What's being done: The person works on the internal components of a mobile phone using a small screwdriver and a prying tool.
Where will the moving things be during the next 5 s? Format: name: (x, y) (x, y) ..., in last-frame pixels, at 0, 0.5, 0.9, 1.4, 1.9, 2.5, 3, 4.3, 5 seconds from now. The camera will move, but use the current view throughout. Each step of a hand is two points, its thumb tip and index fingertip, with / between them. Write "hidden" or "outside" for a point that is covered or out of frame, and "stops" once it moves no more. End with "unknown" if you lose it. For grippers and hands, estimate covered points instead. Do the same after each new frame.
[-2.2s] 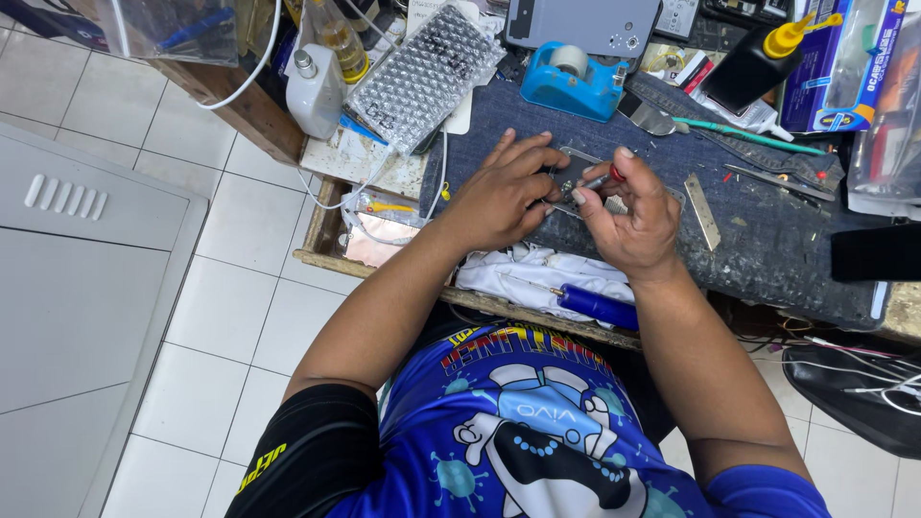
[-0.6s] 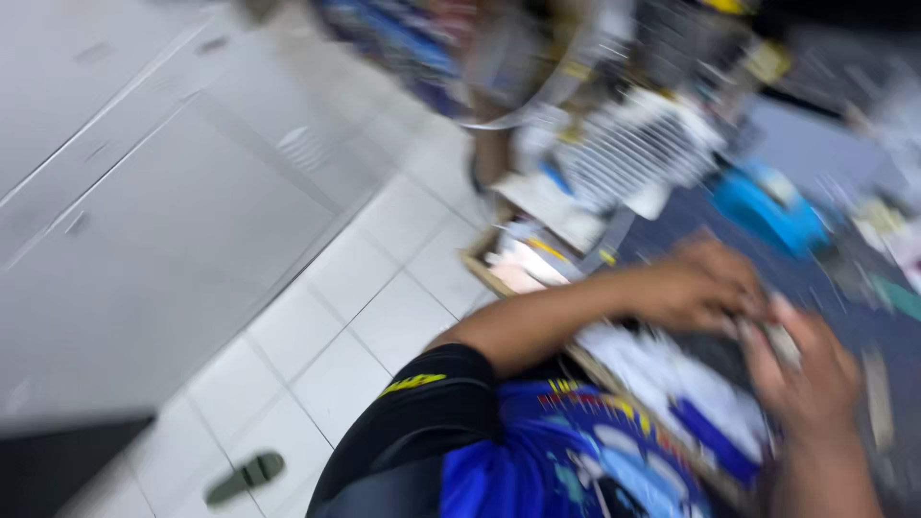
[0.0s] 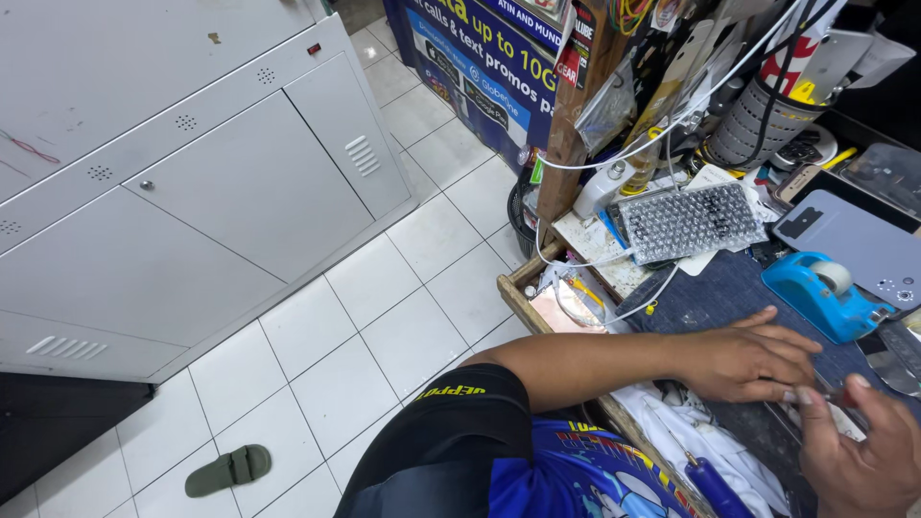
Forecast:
small screwdriver with red cap: hidden (804, 391) (810, 390) hidden hidden (877, 415) outside hidden (783, 342)
left hand: (793, 410)/(814, 394) (789, 413)/(802, 387) (783, 411)/(805, 387) (792, 423)/(809, 401) (809, 409)/(823, 402) (780, 412)/(806, 405) (868, 420)/(870, 408) (746, 389)/(756, 373) (755, 371)/(758, 350)
right hand: (813, 402)/(856, 392) (803, 393)/(839, 377) (793, 389)/(837, 375) (808, 406)/(847, 387) (826, 411)/(899, 383) (846, 414)/outside outside (770, 382)/(823, 370) (763, 356)/(809, 344)

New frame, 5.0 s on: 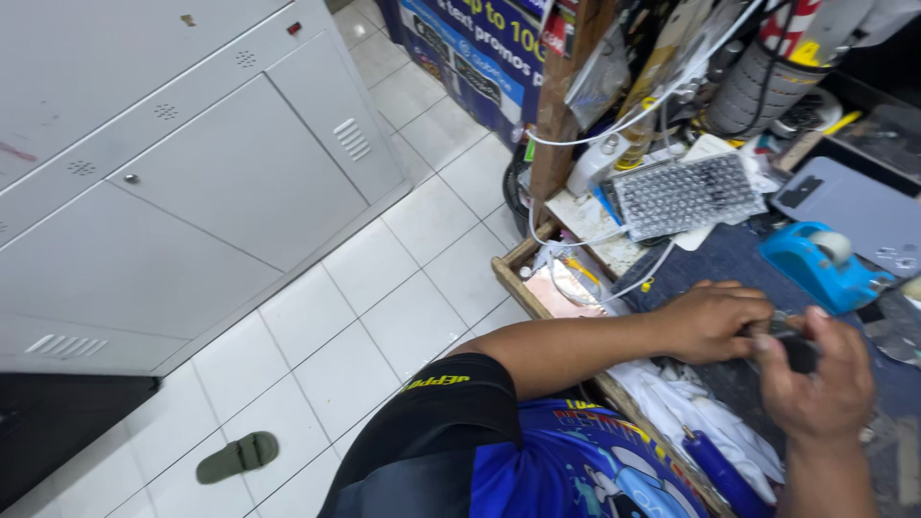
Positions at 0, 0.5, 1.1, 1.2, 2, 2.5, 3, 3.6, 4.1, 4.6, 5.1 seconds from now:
small screwdriver with red cap: (784, 322) hidden hidden hidden (799, 323) (816, 347) (851, 349) outside (918, 414) outside outside
left hand: (759, 353)/(761, 331) (784, 361)/(792, 342) (783, 349)/(799, 332) (782, 348)/(785, 330) (768, 350)/(775, 328) (751, 356)/(787, 340) (770, 367)/(786, 351) (767, 354)/(770, 351) (770, 359)/(769, 350) (908, 364)/outside (832, 340)/(865, 338)
right hand: (766, 337)/(810, 323) (788, 349)/(835, 325) (796, 339)/(826, 308) (790, 340)/(823, 305) (777, 330)/(823, 307) (793, 344)/(850, 316) (825, 351)/(900, 326) (891, 395)/outside outside outside (913, 412)/outside

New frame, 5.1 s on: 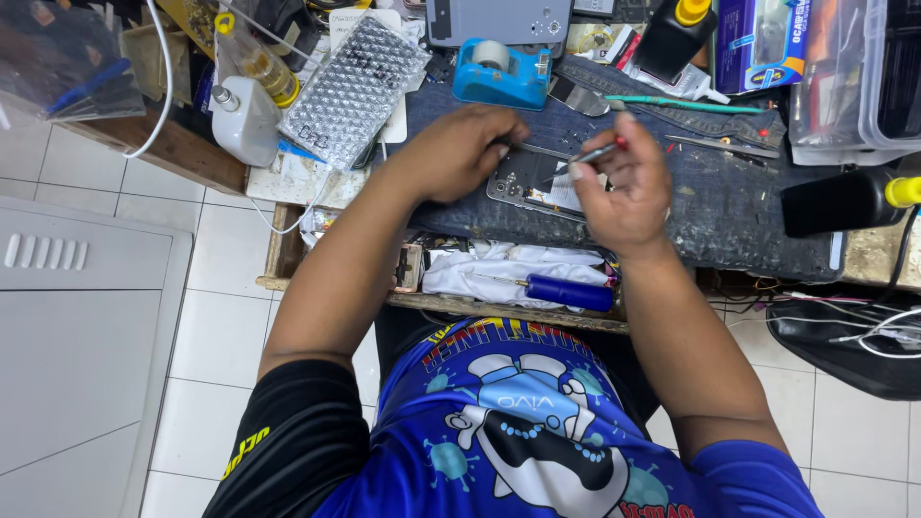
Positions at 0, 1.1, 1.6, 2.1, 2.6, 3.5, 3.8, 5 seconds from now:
small screwdriver with red cap: (594, 154) (501, 145) (504, 148) (506, 152) (508, 154) (499, 156) (522, 153) (631, 139)
left hand: (504, 153)/(520, 134) (510, 179)/(512, 165) (489, 181)/(492, 163) (513, 182)/(509, 160) (510, 185)/(509, 155) (499, 181)/(504, 151) (497, 184)/(489, 165) (502, 175)/(500, 170)
right hand: (580, 168)/(628, 121) (499, 166)/(507, 130) (470, 166)/(472, 139) (503, 154)/(510, 125) (500, 170)/(508, 144) (498, 169)/(501, 138) (491, 168)/(498, 123) (617, 151)/(677, 103)

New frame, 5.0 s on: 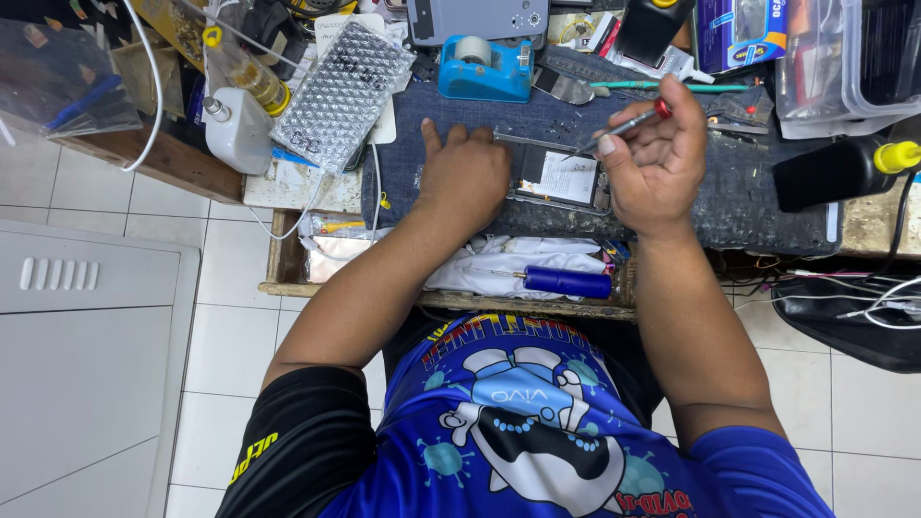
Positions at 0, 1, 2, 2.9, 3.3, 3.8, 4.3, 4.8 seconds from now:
small screwdriver with red cap: (620, 128) (661, 120) (510, 130) hidden hidden hidden hidden (492, 136)
left hand: (494, 172)/(493, 167) (513, 113)/(518, 113) (485, 214)/(498, 137) (513, 143)/(509, 119) (510, 157)/(512, 140) (522, 159)/(524, 137) (507, 157)/(507, 139) (484, 167)/(485, 149)
right hand: (607, 141)/(664, 90) (638, 135)/(708, 77) (502, 141)/(516, 88) (502, 134)/(501, 96) (505, 164)/(507, 123) (520, 158)/(524, 117) (498, 148)/(504, 112) (482, 147)/(497, 107)

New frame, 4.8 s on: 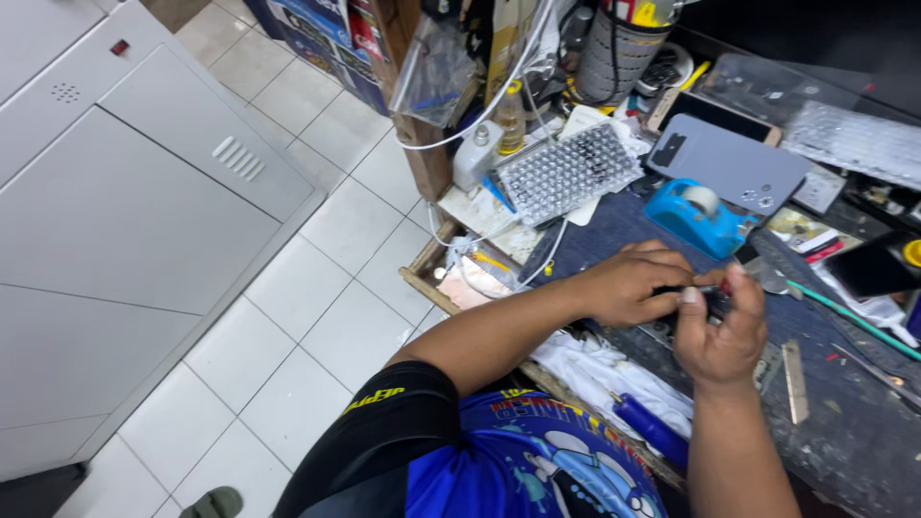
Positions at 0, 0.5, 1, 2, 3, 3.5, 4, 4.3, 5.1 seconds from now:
small screwdriver with red cap: (708, 289) hidden hidden (747, 293) (907, 344) (892, 342) (805, 305) (742, 274) (715, 266)
left hand: (675, 304)/(686, 291) (688, 305)/(699, 289) (704, 302)/(720, 283) (679, 302)/(696, 283) (688, 294)/(690, 292) (749, 288)/(750, 282) (679, 272)/(698, 261) (666, 287)/(700, 268) (700, 287)/(718, 267)
right hand: (688, 289)/(733, 271) (691, 294)/(736, 279) (720, 288)/(769, 269) (718, 294)/(783, 269) (890, 337)/outside (887, 336)/outside (784, 308)/(863, 296) (730, 275)/(779, 253) (705, 272)/(732, 253)

